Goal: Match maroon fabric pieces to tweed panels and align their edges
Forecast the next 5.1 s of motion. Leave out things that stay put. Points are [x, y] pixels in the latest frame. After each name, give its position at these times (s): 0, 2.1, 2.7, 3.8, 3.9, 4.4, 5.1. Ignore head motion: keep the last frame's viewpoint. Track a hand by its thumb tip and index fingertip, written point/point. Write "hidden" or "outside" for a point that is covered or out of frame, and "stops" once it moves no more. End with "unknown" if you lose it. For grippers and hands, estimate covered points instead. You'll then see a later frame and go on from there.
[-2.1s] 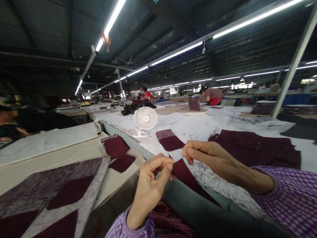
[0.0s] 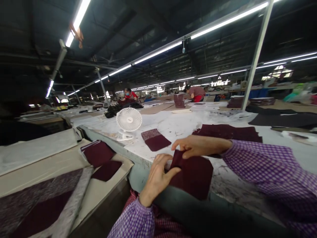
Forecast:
maroon fabric piece: hidden [135, 136] hidden [176, 171] stops
left hand: [177, 167]/[174, 159] [132, 135]/[135, 139] unknown

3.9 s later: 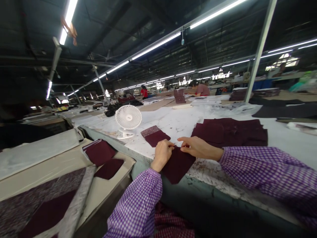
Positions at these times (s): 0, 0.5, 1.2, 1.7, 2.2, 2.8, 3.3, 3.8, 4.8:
maroon fabric piece: [177, 165] [179, 166] [179, 166] [178, 166] [177, 167] [179, 166] [177, 167] [177, 167] [209, 139]
left hand: [172, 147]/[175, 146] [173, 147]/[176, 150] [171, 148]/[173, 150] [164, 154]/[166, 156] [156, 158]/[159, 158] [156, 158]/[159, 159] [152, 156]/[155, 157] [154, 157]/[157, 160] [150, 134]/[149, 131]
right hand: [182, 150]/[177, 144] [183, 151]/[181, 152] [183, 150]/[175, 146] [184, 150]/[170, 152] [180, 152]/[164, 155] [179, 153]/[167, 154] [166, 156]/[158, 160] [168, 157]/[159, 161] [202, 128]/[202, 130]

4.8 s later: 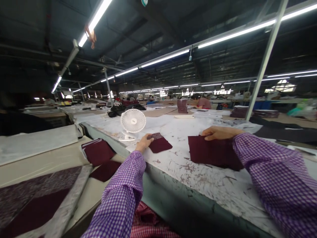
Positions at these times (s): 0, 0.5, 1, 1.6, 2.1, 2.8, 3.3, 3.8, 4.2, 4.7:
stack of maroon and tweed pieces: [159, 143] [168, 141] [167, 157] [165, 154] [162, 152] stops
maroon fabric piece: hidden hidden hidden [166, 158] [168, 157] [113, 142] [177, 170] [180, 177] stops
left hand: [152, 139]/[152, 136] [158, 138]/[160, 133] [160, 151]/[158, 150] [176, 165]/[176, 165] [161, 154]/[161, 157] [118, 147]/[116, 148] [170, 156]/[170, 155] [176, 157]/[179, 157] [177, 157]/[181, 158] [178, 158]/[180, 161]
right hand: [205, 140]/[205, 142] [193, 134]/[187, 130] [177, 152]/[169, 150] [178, 150]/[172, 149] [170, 155]/[168, 155] [168, 155]/[166, 153] [181, 164]/[171, 150] [187, 154]/[182, 150] [185, 156]/[182, 158] [184, 157]/[183, 158]

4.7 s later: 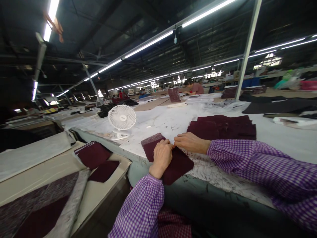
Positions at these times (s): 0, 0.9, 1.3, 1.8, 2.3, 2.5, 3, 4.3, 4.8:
maroon fabric piece: [176, 165] [173, 166] [173, 166] [175, 163] [203, 135] [202, 138] hidden hidden hidden
left hand: [172, 147]/[175, 150] [158, 153]/[161, 154] [155, 153]/[157, 155] [151, 154]/[152, 154] [158, 162]/[157, 156] [153, 156]/[154, 157] [163, 149]/[159, 147] [159, 151]/[160, 155] [156, 145]/[157, 150]

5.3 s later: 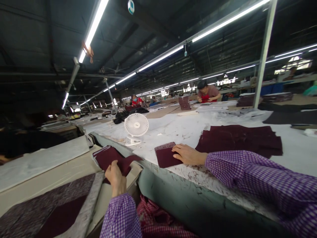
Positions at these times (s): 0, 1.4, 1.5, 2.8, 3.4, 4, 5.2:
maroon fabric piece: [128, 164] [193, 174] [193, 176] [192, 174] [191, 176] [192, 176] [218, 150]
left hand: [119, 158]/[119, 160] [184, 156]/[187, 155] [184, 156]/[188, 156] [175, 162]/[179, 164] [168, 164]/[171, 166] [168, 168]/[172, 166] [171, 157]/[173, 160]
right hand: [174, 155]/[171, 153] [196, 155]/[192, 154] [196, 157]/[194, 160] [195, 159]/[184, 160] [193, 161]/[177, 161] [188, 161]/[173, 160] [197, 137]/[190, 137]

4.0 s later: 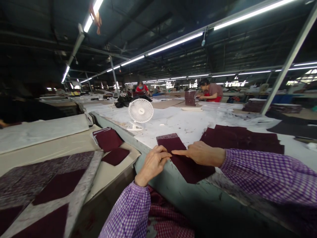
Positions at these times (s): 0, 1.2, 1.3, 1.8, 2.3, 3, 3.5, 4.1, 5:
maroon fabric piece: [192, 167] [221, 147] hidden hidden hidden hidden hidden hidden hidden
maroon fabric piece: hidden [175, 145] [177, 145] [162, 141] [146, 136] [187, 162] stops
left hand: [169, 157]/[173, 155] [173, 148]/[175, 150] [174, 148]/[174, 150] unknown
right hand: [190, 153]/[174, 151] [202, 132]/[194, 131] [189, 142]/[181, 139] [178, 145]/[176, 144] [180, 144]/[177, 140] [193, 150]/[187, 139] [196, 148]/[192, 150] [194, 149]/[188, 150] [187, 151]/[174, 150]

